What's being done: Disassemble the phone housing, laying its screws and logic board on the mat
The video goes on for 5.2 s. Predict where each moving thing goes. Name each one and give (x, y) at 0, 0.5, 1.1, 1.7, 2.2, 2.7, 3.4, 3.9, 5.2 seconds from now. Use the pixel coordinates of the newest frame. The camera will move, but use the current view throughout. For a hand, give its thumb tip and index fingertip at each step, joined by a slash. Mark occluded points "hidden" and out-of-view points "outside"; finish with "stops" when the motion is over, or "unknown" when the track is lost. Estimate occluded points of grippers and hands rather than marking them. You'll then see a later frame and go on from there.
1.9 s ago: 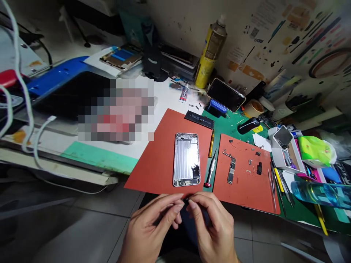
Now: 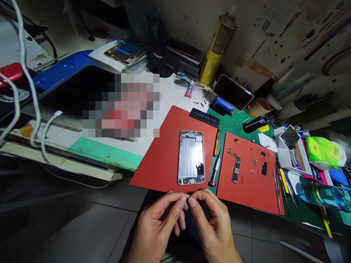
left hand: (184, 200)/(189, 199) (184, 203)/(189, 202) (180, 208)/(198, 199) (182, 199)/(188, 207) (167, 191)/(176, 187) (170, 191)/(181, 186) (172, 189)/(183, 184) (173, 189)/(185, 182) (176, 150)/(170, 156)
right hand: (192, 200)/(187, 209) (192, 201)/(187, 206) (197, 203)/(189, 203) (198, 207)/(186, 207) (198, 187)/(188, 182) (193, 187)/(185, 182) (196, 189)/(184, 182) (215, 187)/(207, 177) (226, 178)/(214, 175)

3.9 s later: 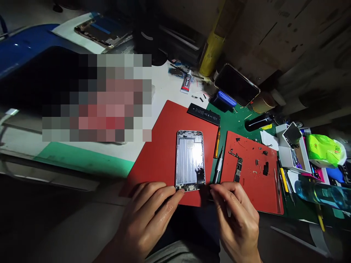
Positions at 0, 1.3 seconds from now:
left hand: (171, 198)/(184, 192) (173, 156)/(166, 161)
right hand: (218, 196)/(210, 187) (228, 182)/(215, 179)

